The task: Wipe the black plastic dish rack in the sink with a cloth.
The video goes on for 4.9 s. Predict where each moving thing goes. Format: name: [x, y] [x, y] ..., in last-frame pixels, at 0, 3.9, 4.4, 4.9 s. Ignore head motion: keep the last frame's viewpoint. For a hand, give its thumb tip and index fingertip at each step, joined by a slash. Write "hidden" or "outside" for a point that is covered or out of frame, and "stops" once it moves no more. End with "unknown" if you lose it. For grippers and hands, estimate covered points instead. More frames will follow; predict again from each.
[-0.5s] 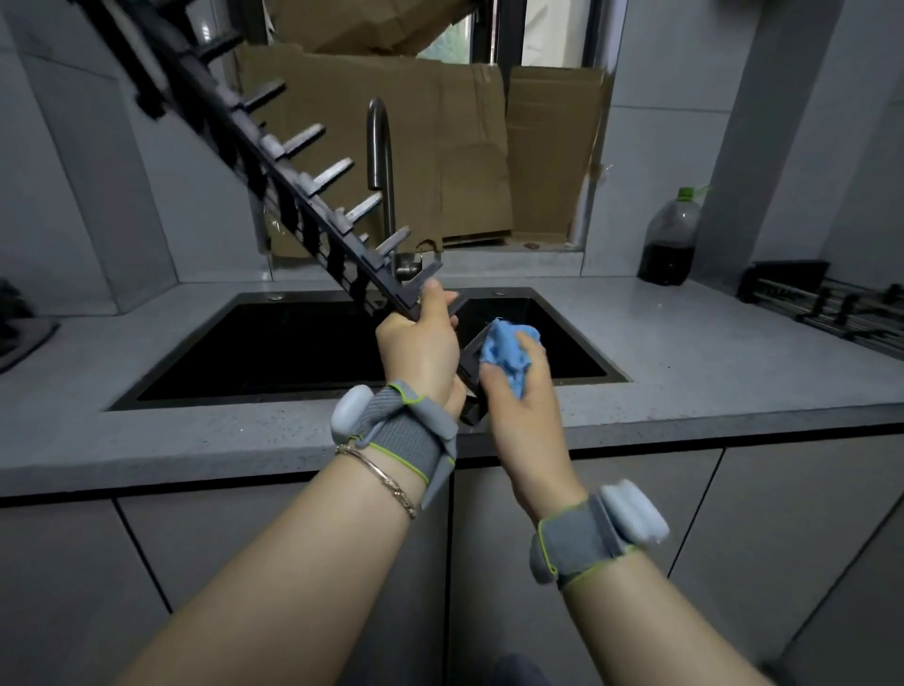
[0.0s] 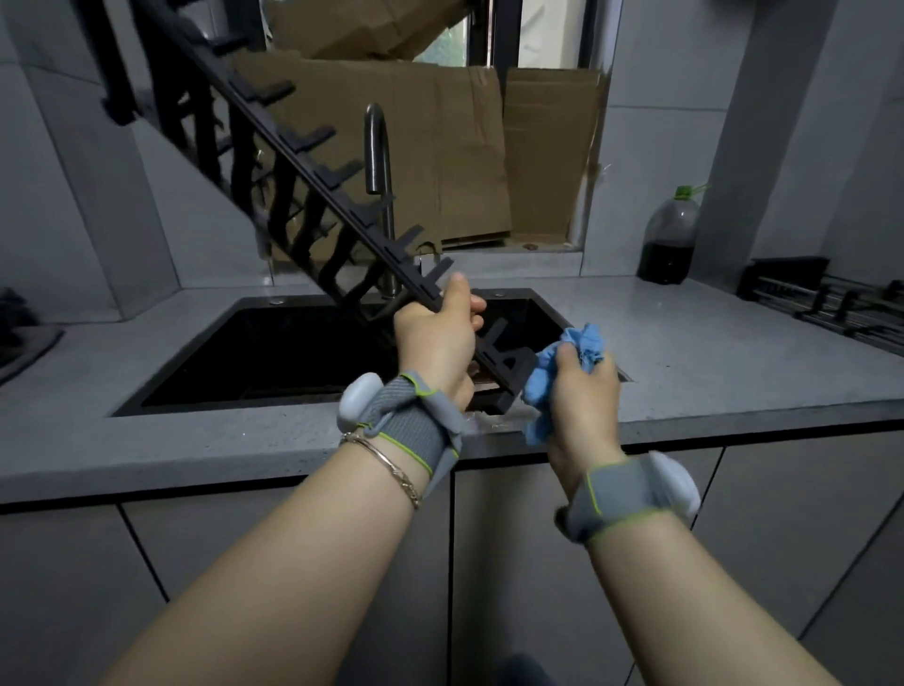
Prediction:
black plastic dish rack: [314, 226] [384, 276] [430, 304] [431, 253]
blue cloth: [562, 368] [458, 423] [545, 349] [521, 413]
left hand: [458, 274]/[482, 309] [385, 322]/[406, 319] [414, 337]/[420, 322] [402, 314]/[434, 319]
right hand: [559, 341]/[554, 334] [466, 375]/[454, 401] [580, 262]/[556, 303] [583, 302]/[534, 326]

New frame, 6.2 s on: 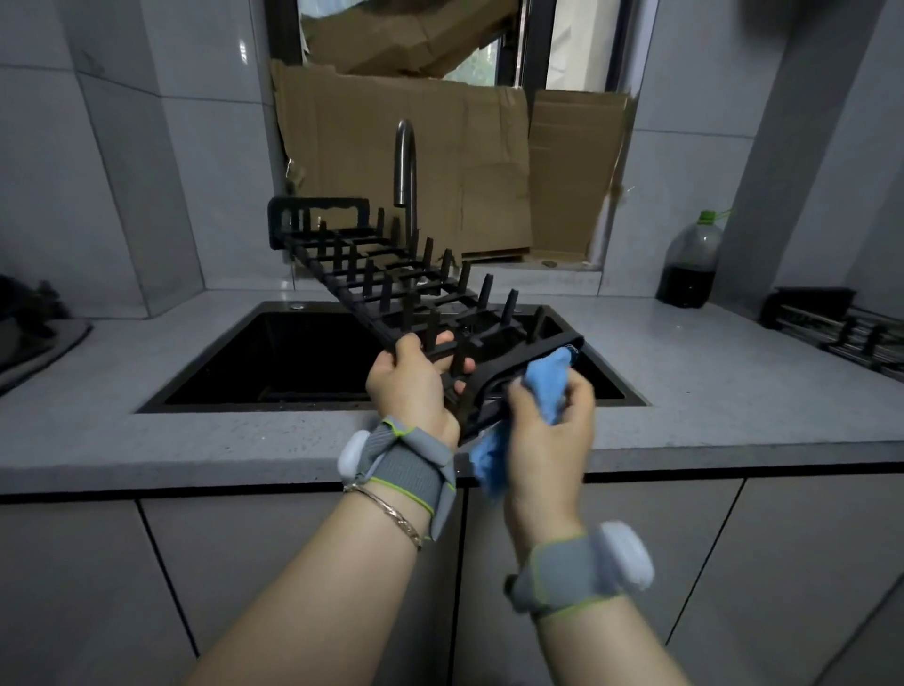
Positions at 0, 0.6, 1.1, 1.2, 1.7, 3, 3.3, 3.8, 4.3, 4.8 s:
black plastic dish rack: [404, 294] [410, 284] [453, 249] [452, 230] [489, 199] [518, 223] [511, 231] [486, 228] [511, 189] [484, 140]
blue cloth: [525, 403] [505, 443] [549, 417] [554, 395] [488, 415] [529, 380] [531, 396] [569, 376] [536, 370] [515, 371]
left hand: [414, 339]/[430, 333] [419, 341]/[435, 343] [419, 323]/[434, 331] [423, 333]/[437, 333] [435, 334]/[443, 337] [461, 363]/[468, 352] [450, 352]/[449, 347] [425, 240]/[442, 275] [448, 203]/[464, 235] [437, 145]/[450, 184]
right hand: [516, 380]/[537, 366] [509, 426]/[531, 418] [564, 363]/[545, 347] [566, 370]/[555, 353] [496, 408]/[473, 388] [538, 335]/[547, 350] [553, 348]/[554, 367] [607, 342]/[597, 337] [561, 314]/[550, 327] [510, 317]/[528, 339]

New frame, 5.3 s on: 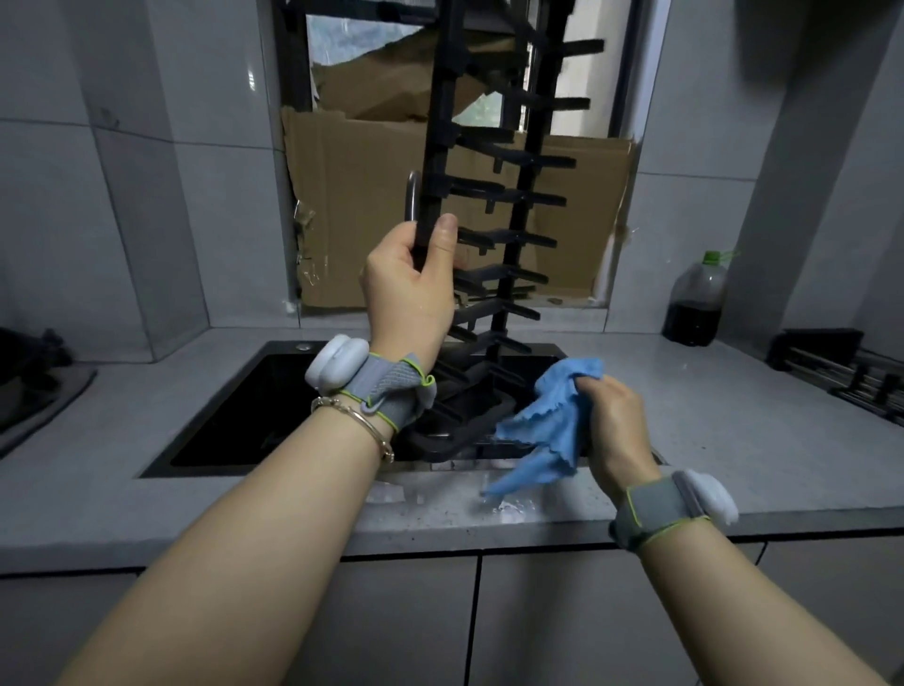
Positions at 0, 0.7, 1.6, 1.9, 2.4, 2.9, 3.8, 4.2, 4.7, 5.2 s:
black plastic dish rack: [477, 205] [463, 208] [420, 222] [432, 233] [422, 232] [386, 226] [398, 231] [448, 244] [432, 254] [449, 264]
blue cloth: [551, 424] [564, 440] [498, 436] [475, 463] [484, 454] [494, 430] [547, 413] [521, 439] [534, 387] [498, 460]
left hand: [447, 206]/[456, 249] [422, 212]/[436, 253] [371, 210]/[396, 253] [398, 215]/[412, 259] [402, 203]/[401, 263] [362, 202]/[367, 257] [374, 219]/[379, 266] [416, 228]/[408, 285] [385, 258]/[402, 296] [435, 272]/[426, 317]
right hand: [567, 382]/[563, 389] [570, 385]/[563, 391] [471, 374]/[470, 389] [442, 391]/[473, 408] [440, 386]/[477, 404] [482, 367]/[479, 384] [543, 344]/[542, 351] [501, 374]/[523, 392] [535, 335]/[528, 345] [473, 350]/[467, 362]

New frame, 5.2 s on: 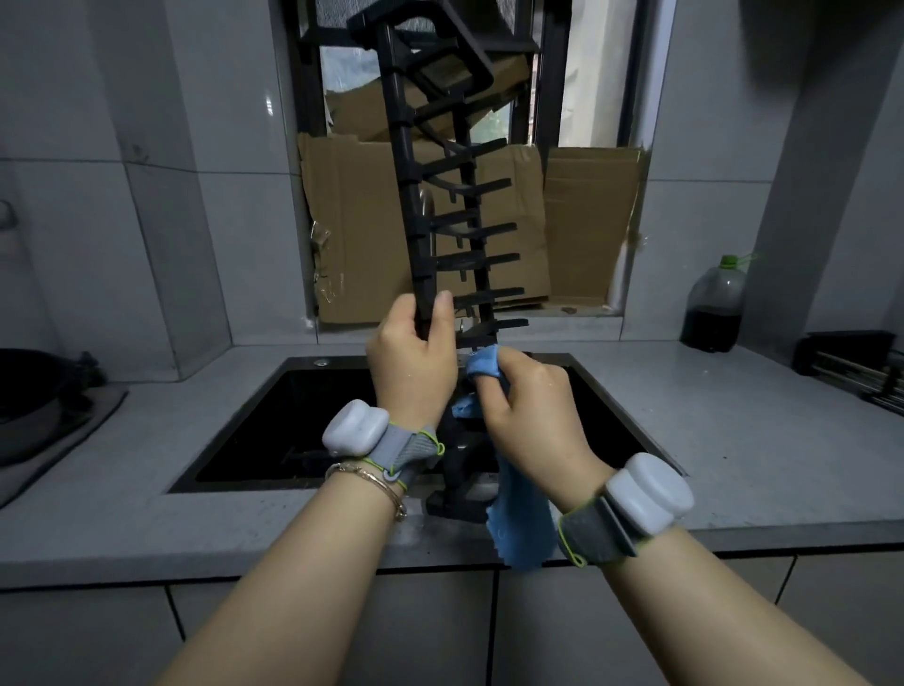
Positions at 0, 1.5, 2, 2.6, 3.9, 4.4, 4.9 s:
black plastic dish rack: [455, 283] [481, 309] [456, 302] [475, 310] [482, 339] [494, 364] [488, 366]
blue cloth: [508, 474] [497, 444] [552, 419] [556, 412] [508, 355] [540, 290] [537, 333]
left hand: [441, 291]/[435, 335] [457, 316]/[448, 358] [435, 299]/[439, 329] [441, 312]/[454, 334] [444, 317]/[463, 329] [458, 333]/[479, 336] [459, 330]/[476, 338]
right hand: [481, 366]/[476, 377] [455, 374]/[457, 379] [558, 364]/[564, 349] [505, 347]/[521, 342] [531, 369]/[518, 368] [574, 275]/[555, 226] [548, 396]/[539, 389]

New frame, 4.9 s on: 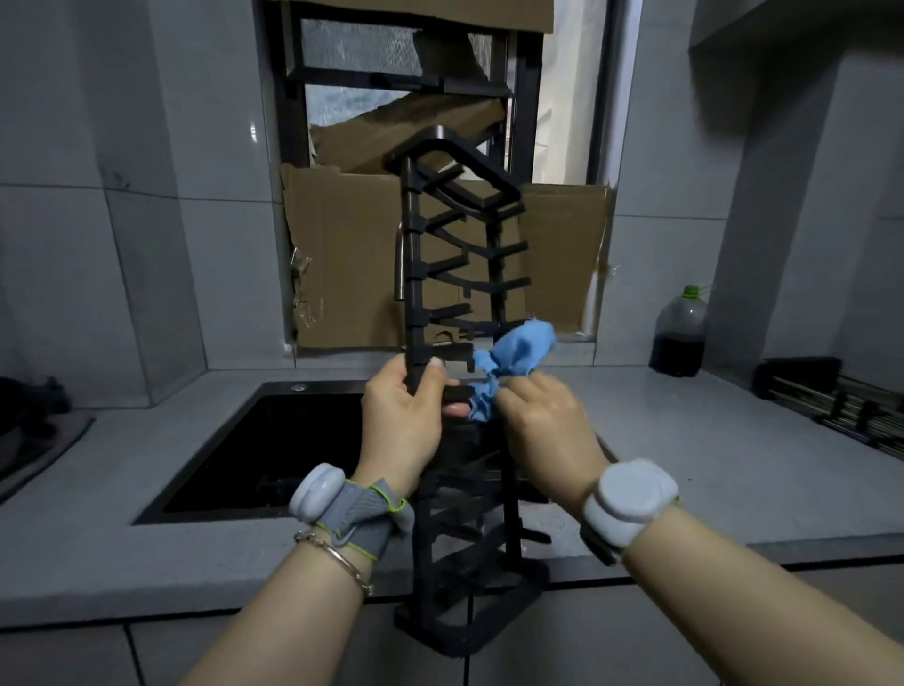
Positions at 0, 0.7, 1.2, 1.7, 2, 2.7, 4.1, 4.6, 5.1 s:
black plastic dish rack: [460, 393] [431, 397] [450, 385] [422, 386] [363, 412] [173, 493] [133, 518] [102, 513] [102, 513]
blue cloth: [508, 361] [584, 404] [531, 425] [582, 414] [477, 429] [313, 443] [242, 517] [335, 440] [386, 409]
left hand: [433, 358]/[449, 366] [380, 355]/[396, 369] [416, 343]/[427, 362] [382, 339]/[392, 361] [316, 370]/[334, 385] [57, 486]/[73, 510] [104, 478]/[73, 497] [336, 395]/[325, 420] [401, 405]/[401, 410]
right hand: [519, 421]/[510, 415] [611, 389]/[592, 356] [520, 407]/[514, 421] [570, 413]/[561, 400] [456, 423]/[459, 435] [299, 440]/[299, 449] [215, 488]/[223, 503] [323, 450]/[323, 452] [385, 419]/[386, 388]

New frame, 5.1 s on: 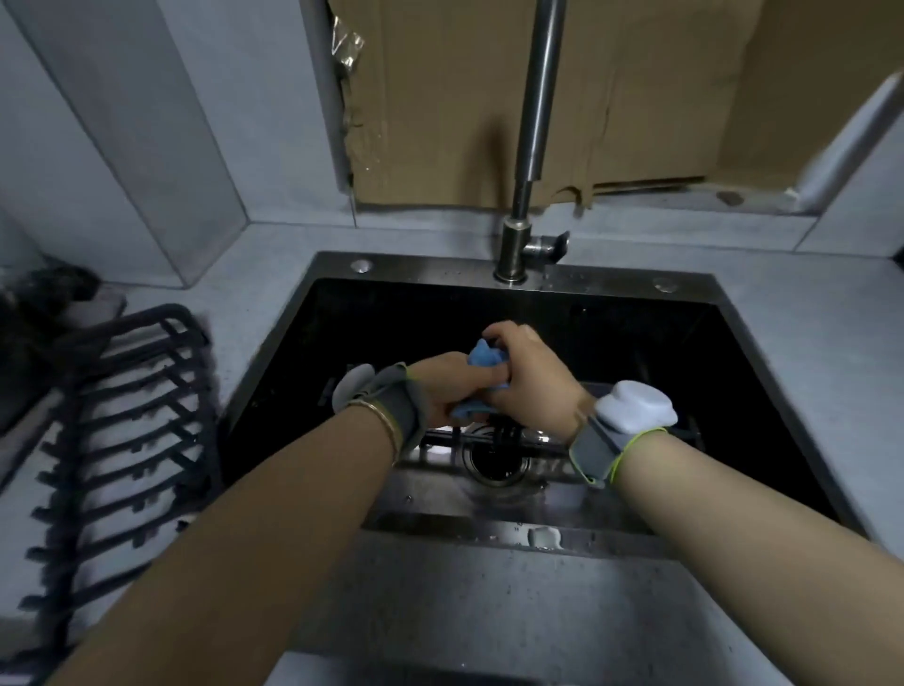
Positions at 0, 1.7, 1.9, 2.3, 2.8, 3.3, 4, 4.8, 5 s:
black plastic dish rack: [127, 488] [127, 488] [127, 488] [167, 497] [201, 503] [367, 425] [544, 665] outside outside
blue cloth: [484, 371] hidden [445, 390] [294, 396] [226, 466] [466, 417] outside outside hidden
right hand: [482, 386]/[484, 328] [479, 397]/[488, 406] [443, 394]/[452, 390] [287, 421]/[287, 385] [201, 503]/[193, 504] [435, 448]/[425, 428] outside outside unknown

